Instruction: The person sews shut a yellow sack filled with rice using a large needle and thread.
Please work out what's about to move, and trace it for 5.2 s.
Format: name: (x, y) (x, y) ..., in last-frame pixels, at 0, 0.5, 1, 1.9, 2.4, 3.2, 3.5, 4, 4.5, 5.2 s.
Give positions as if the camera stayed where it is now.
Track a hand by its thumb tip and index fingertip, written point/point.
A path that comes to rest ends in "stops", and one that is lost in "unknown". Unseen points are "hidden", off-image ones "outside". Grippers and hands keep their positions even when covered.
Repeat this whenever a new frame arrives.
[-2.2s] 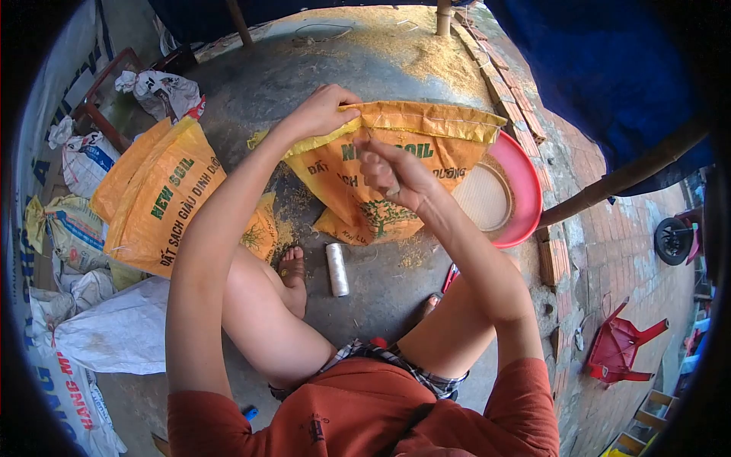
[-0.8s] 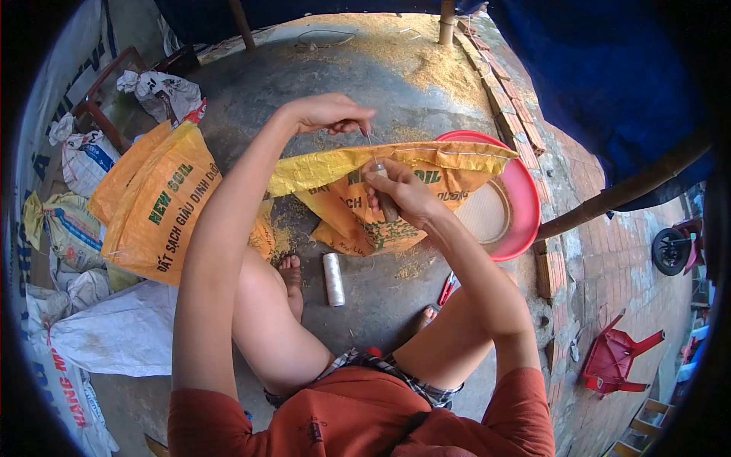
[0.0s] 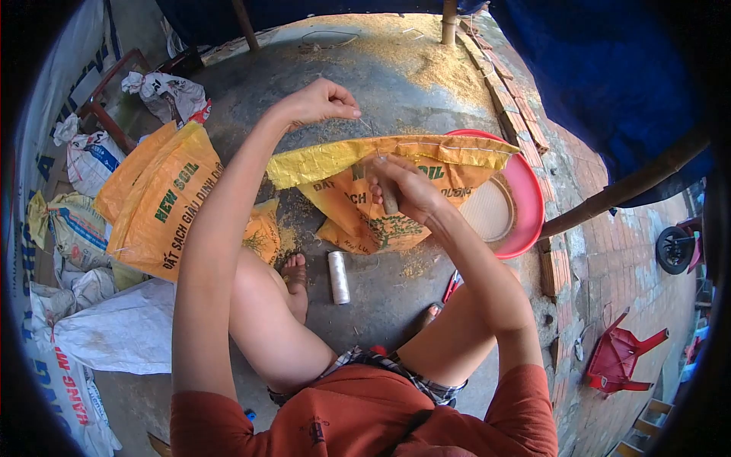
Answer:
large needle with wooden handle: (383, 174) (383, 172) (383, 174) (389, 171) (390, 178) (397, 177) (416, 174) (409, 178) (398, 184) (404, 160)
left hand: (359, 116)/(354, 115) (357, 118)/(351, 114) (369, 116)/(364, 111) (361, 120)/(358, 122) (378, 140)/(367, 130) (378, 135)/(373, 126) (380, 137)/(380, 127) (377, 135)/(376, 126) (363, 131)/(361, 123) (367, 137)/(358, 131)
right hand: (376, 161)/(365, 165) (374, 163)/(366, 165) (373, 169)/(366, 167) (381, 159)/(371, 164) (387, 156)/(372, 163) (394, 175)/(387, 190) (414, 161)/(406, 173) (401, 167)/(391, 187) (400, 187)/(397, 204) (388, 167)/(396, 162)

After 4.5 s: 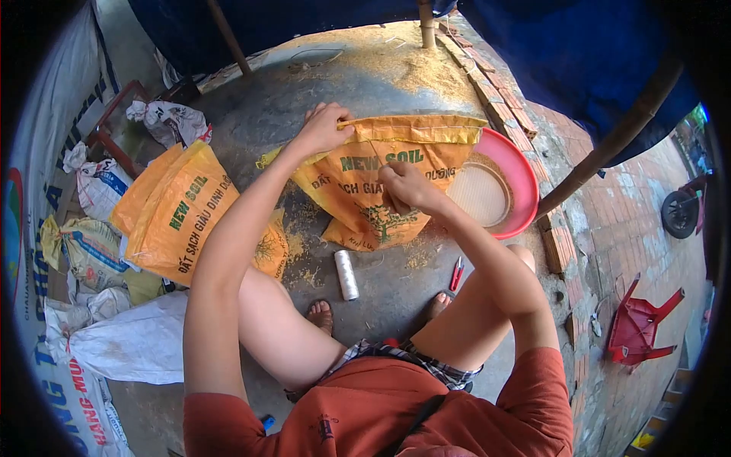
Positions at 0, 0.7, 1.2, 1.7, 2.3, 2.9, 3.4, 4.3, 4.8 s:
large needle with wooden handle: (383, 168) (388, 149) (396, 134) (383, 136) (382, 134) (389, 138) (389, 138) (363, 170) (371, 175)
white sewing thread strand: hidden hidden hidden (365, 136) (358, 135) (361, 138) (358, 137) (336, 170) (351, 125)
left hand: (349, 129)/(346, 122) (352, 132)/(345, 130) (350, 127)/(343, 118) (359, 142)/(349, 140) (353, 142)/(349, 140) (357, 148)/(353, 143) (353, 142)/(347, 141) (282, 212)/(290, 202) (367, 107)/(363, 137)
right hand: (384, 170)/(385, 186) (374, 156)/(381, 152) (378, 140)/(379, 143) (367, 138)/(365, 143) (362, 134)/(360, 143) (368, 134)/(362, 140) (370, 133)/(362, 137) (363, 176)/(356, 162) (366, 181)/(366, 168)

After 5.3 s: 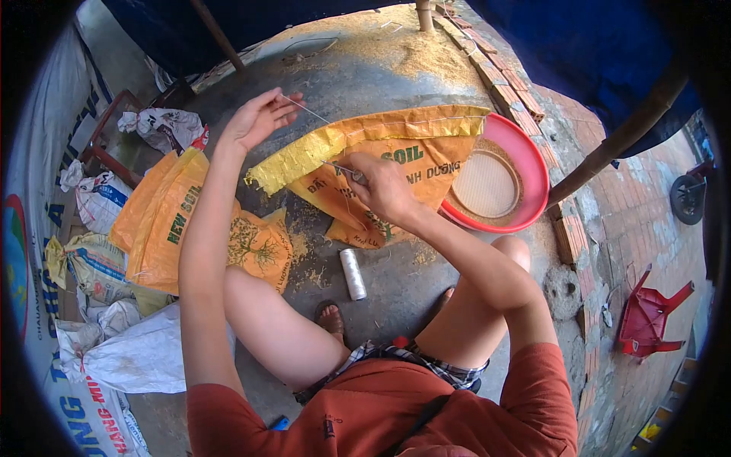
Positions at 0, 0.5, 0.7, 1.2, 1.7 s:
large needle with wooden handle: (352, 174) (409, 108) stops
white sewing thread strand: (306, 110) (318, 120) (319, 120) hidden hidden
left hand: (283, 88)/(285, 98) (310, 112)/(309, 112) (312, 117)/(307, 116) (349, 143)/(333, 140) (316, 140)/(309, 136)
right hand: (352, 177)/(346, 164) (407, 114)/(406, 96) (406, 112)/(408, 104) stops

